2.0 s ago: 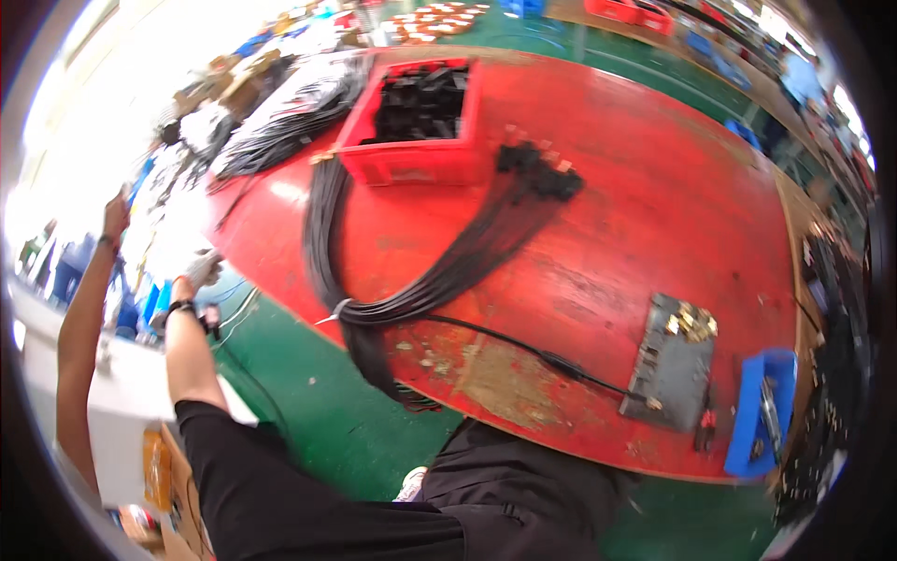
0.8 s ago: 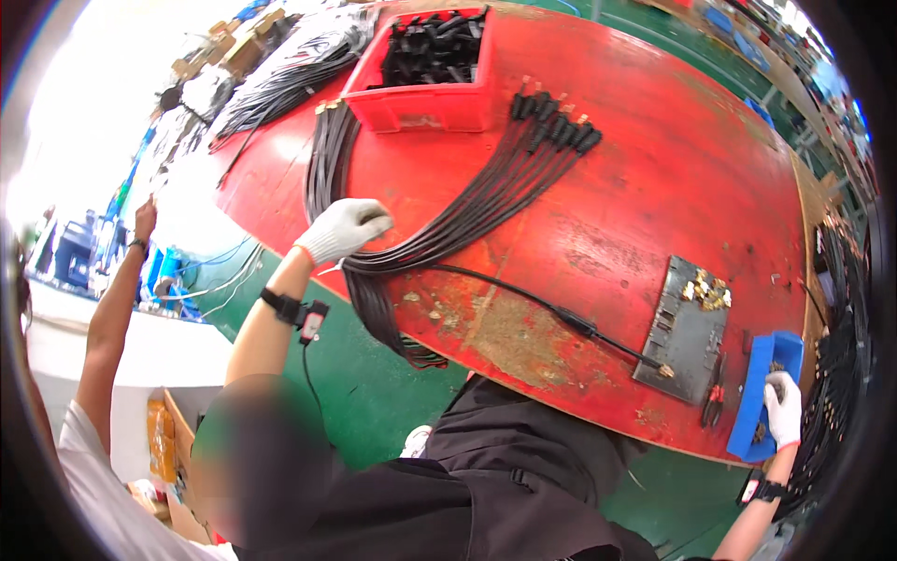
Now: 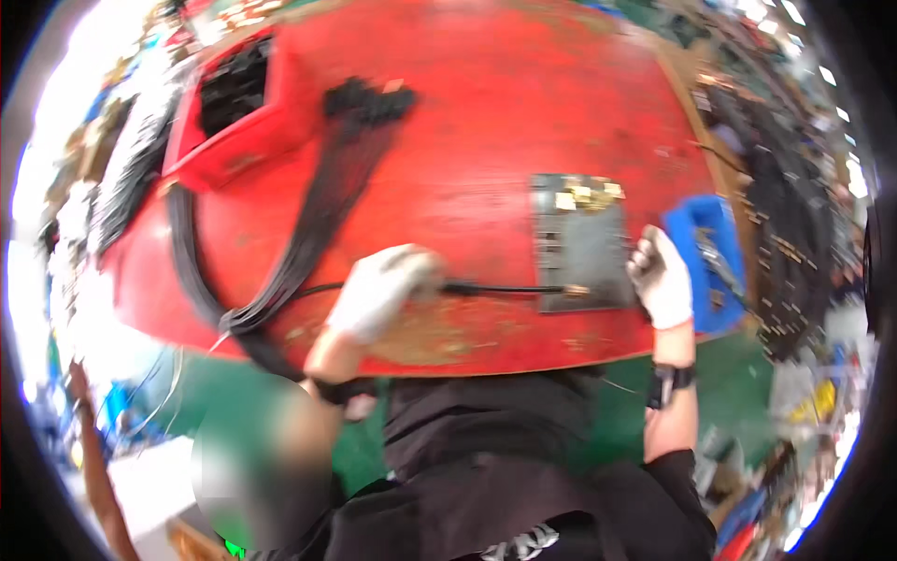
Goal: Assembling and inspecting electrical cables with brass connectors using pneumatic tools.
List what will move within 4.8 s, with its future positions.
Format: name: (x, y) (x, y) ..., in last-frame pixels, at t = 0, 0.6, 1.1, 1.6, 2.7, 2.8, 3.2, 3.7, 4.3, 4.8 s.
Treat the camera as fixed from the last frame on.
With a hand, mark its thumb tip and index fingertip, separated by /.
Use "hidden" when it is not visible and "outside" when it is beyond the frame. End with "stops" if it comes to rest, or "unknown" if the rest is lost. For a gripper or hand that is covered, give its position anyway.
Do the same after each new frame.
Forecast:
black cable with rubber boot: (451, 288) (482, 308) (518, 338) (525, 357) (414, 322) (427, 320) (429, 293) (433, 258) (319, 386) hidden
left hand: (398, 277)/(401, 276) (479, 327)/(479, 300) (503, 352)/(523, 321) (500, 391)/(507, 350) (484, 351)/(473, 307) (494, 349)/(489, 311) (503, 323)/(495, 310) (421, 285)/(448, 274) (314, 402)/(298, 407) (291, 308)/(289, 298)
right hand: (636, 234)/(627, 232) (557, 315)/(562, 295) (573, 359)/(574, 339) (556, 372)/(560, 349) (442, 346)/(451, 327) (461, 338)/(458, 328) (474, 308)/(472, 296) (449, 283)/(447, 292) (534, 307)/(528, 301) (579, 290)/(572, 290)

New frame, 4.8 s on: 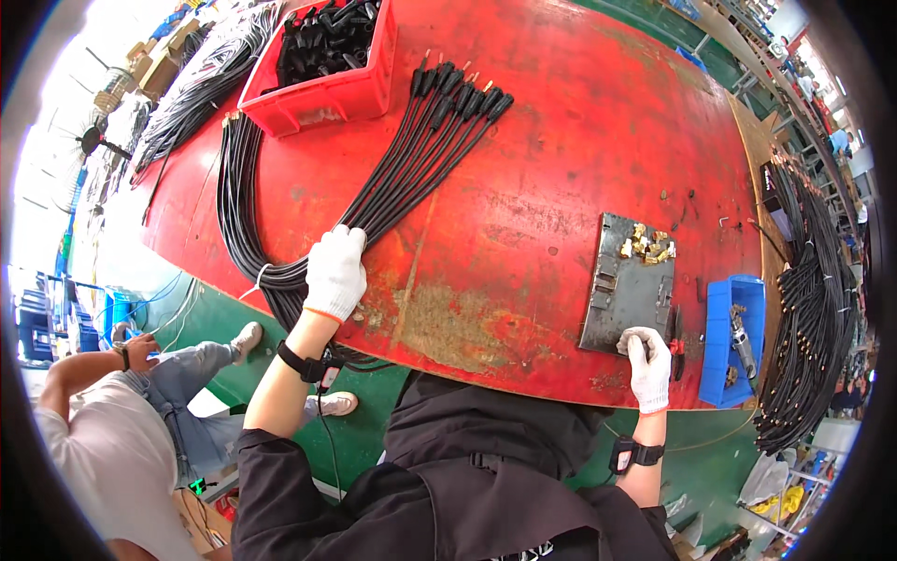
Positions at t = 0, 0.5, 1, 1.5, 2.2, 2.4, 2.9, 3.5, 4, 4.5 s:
black cable with rubber boot: hidden (470, 166) (481, 153) (491, 156) (515, 335) (530, 335) (536, 342) (526, 354) (538, 363) (567, 324)
left hand: (355, 257)/(357, 247) (442, 194)/(438, 188) (460, 176)/(456, 170) (451, 204)/(449, 179) (530, 368)/(537, 300) (550, 390)/(571, 289) (559, 394)/(582, 307) (562, 364)/(566, 364) (559, 367)/(564, 361) (662, 471)/(789, 274)
right hand: (632, 337)/(626, 334) (674, 344)/(668, 344) (665, 336)/(659, 335) (613, 351)/(611, 345) (586, 345)/(592, 320) (571, 364)/(582, 332) (569, 372)/(599, 361) (610, 387)/(660, 351) (615, 374)/(624, 369) (734, 525)/(793, 486)

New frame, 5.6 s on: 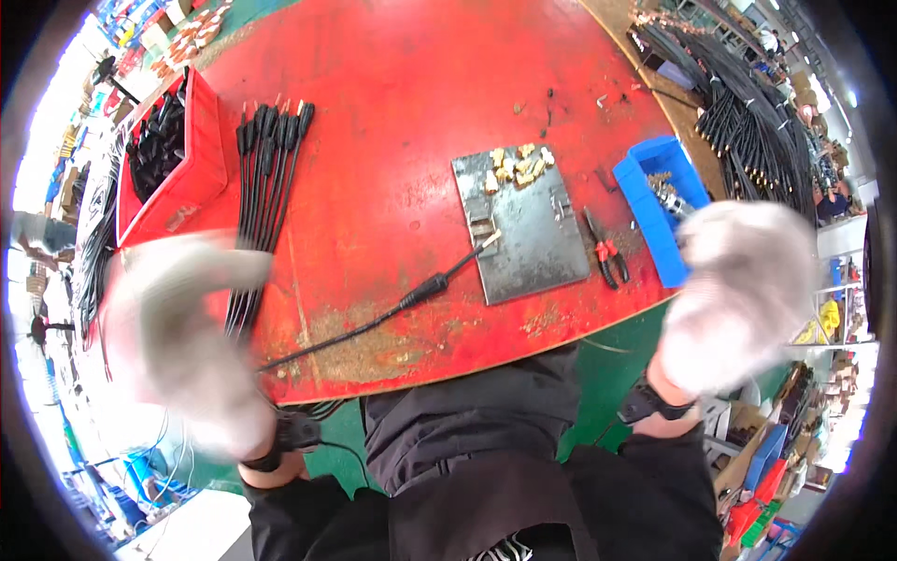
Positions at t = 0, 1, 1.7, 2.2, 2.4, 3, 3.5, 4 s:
black cable with rubber boot: (395, 310) (454, 351) (444, 350) (446, 356) (448, 356) (445, 341) (399, 329) (390, 324)
left hand: (268, 283)/(271, 234) (482, 352)/(470, 345) (462, 344)/(459, 340) (463, 358)/(464, 348) (468, 358)/(466, 349) (466, 343)/(467, 332) (530, 330)/(533, 280) (502, 301)/(506, 283)
right hand: (721, 293)/(721, 234) (529, 322)/(542, 341) (589, 283)/(564, 322) (544, 318)/(520, 350) (522, 320)/(513, 346) (549, 299)/(531, 291) (548, 236)/(546, 225) (530, 191)/(540, 177)

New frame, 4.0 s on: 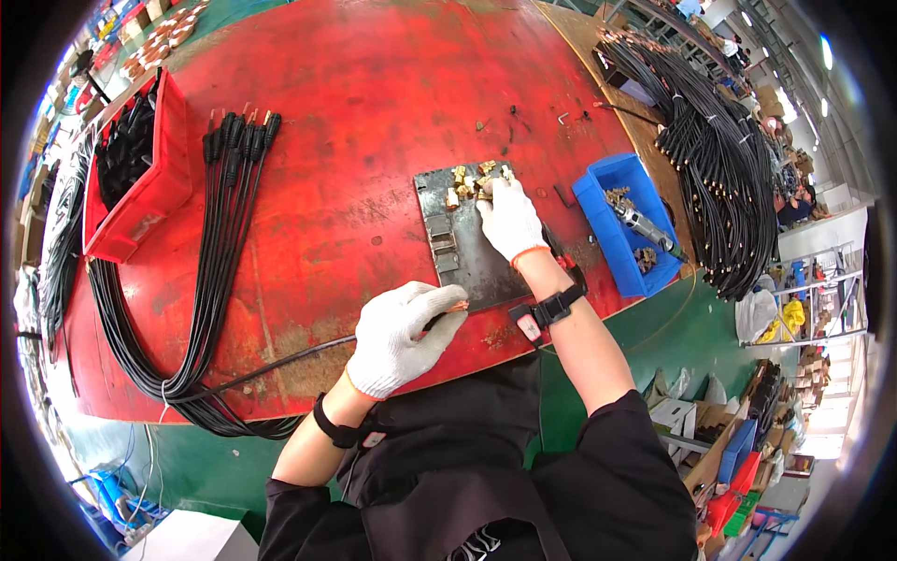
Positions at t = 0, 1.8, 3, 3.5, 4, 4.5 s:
black cable with rubber boot: (350, 339) (349, 337) (308, 303) (336, 287) stops
brass connector: (485, 192) (478, 328) (430, 246) (454, 240) (444, 242) (445, 241)
pneumatic screwdriver: (643, 226) (643, 226) (643, 226) (659, 218) (505, 144) (468, 170)
left hand: (457, 312)/(460, 295) (461, 340)/(467, 321) (412, 253)/(409, 249) (422, 251)/(417, 248) stops
right hand: (480, 203)/(490, 189) (484, 332)/(476, 314) (667, 259)/(667, 254) (668, 210)/(658, 205) (481, 140)/(503, 109) (448, 169)/(458, 151)

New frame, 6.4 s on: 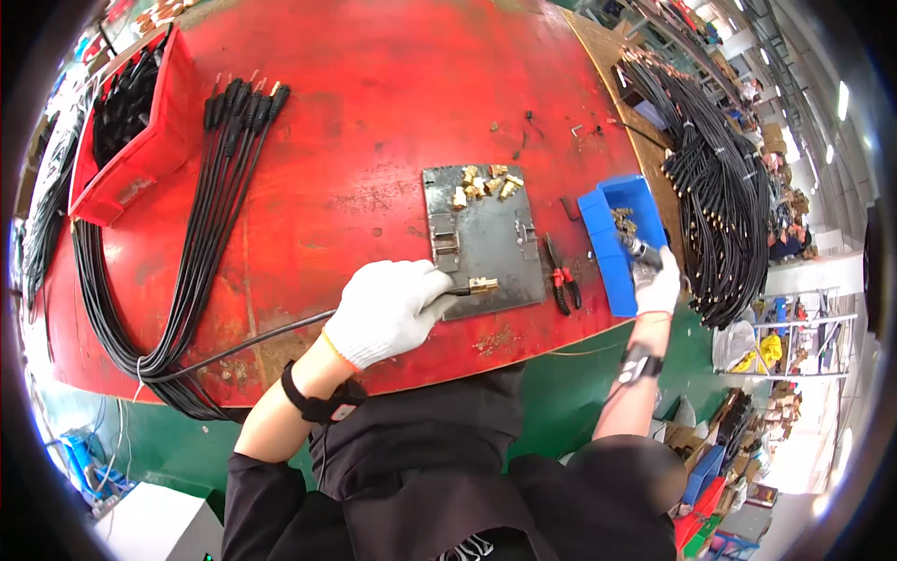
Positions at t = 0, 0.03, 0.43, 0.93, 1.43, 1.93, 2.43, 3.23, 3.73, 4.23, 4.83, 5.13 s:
black cable with rubber boot: (329, 314) (329, 320) (428, 335) (396, 339) (451, 364) (460, 369) (462, 372) (355, 325) (335, 365) (317, 371) (353, 344) (386, 356)
brass connector: (484, 285) (480, 288) (500, 335) (506, 338) (496, 366) (484, 370) hidden hidden hidden hidden hidden (481, 350)
left hand: (446, 301)/(443, 289) (443, 308)/(440, 296) (450, 359)/(458, 326) (411, 351)/(407, 330) (456, 391)/(457, 350) (455, 390)/(447, 368) (449, 396)/(457, 360) (392, 366)/(372, 307) (396, 357)/(391, 323) (370, 358)/(368, 318) (315, 324)/(346, 314) (443, 382)/(441, 338)
right hand: (660, 252)/(659, 251) (651, 250)/(653, 249) (487, 348)/(488, 320) (508, 350)/(505, 327) (503, 371)/(499, 355) (498, 379)/(491, 361) (487, 383)/(484, 366) (364, 329)/(364, 315) (355, 365)/(346, 335) (334, 371)/(321, 350) (404, 369)/(409, 344) (453, 368)/(471, 340)

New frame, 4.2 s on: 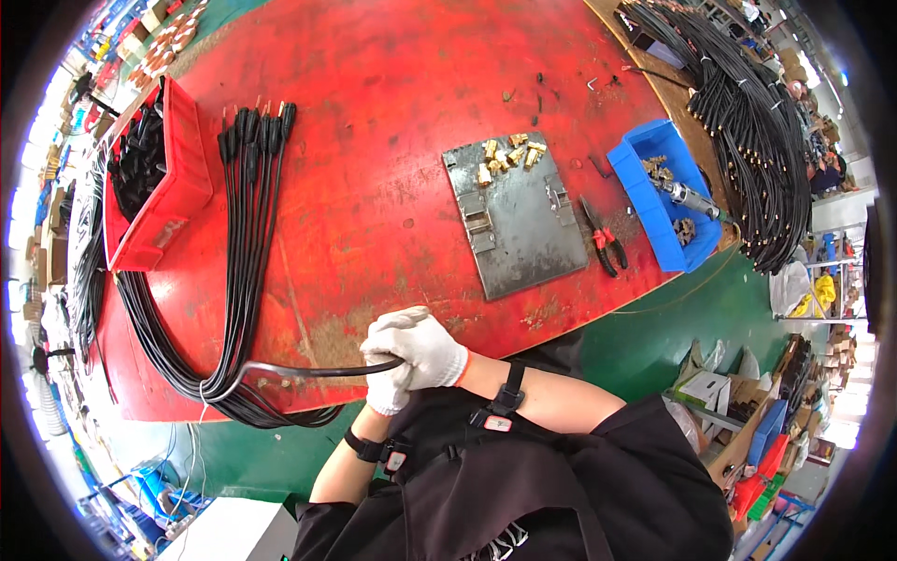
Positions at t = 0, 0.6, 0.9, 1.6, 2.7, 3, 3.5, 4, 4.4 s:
black cable with rubber boot: (364, 370) (391, 340) (421, 348) (425, 360) (389, 385) (382, 392) (341, 332) (299, 446) hidden
brass connector: hidden hidden (517, 328) (530, 357) hidden hidden hidden hidden hidden
left hand: (412, 350)/(407, 312) (348, 329)/(378, 314) (479, 366)/(473, 322) (481, 382)/(477, 337) (445, 369)/(437, 344) (433, 368)/(426, 349) (397, 344)/(402, 329) (295, 432)/(273, 433) (282, 184)/(277, 182)
right hand: (383, 368)/(365, 350) (446, 356)/(449, 331) (492, 350)/(505, 319) (530, 369)/(533, 349) (396, 374)/(389, 355) (394, 367)/(390, 352) (391, 350)/(383, 332) (541, 235)/(538, 235) (526, 245)/(528, 243)

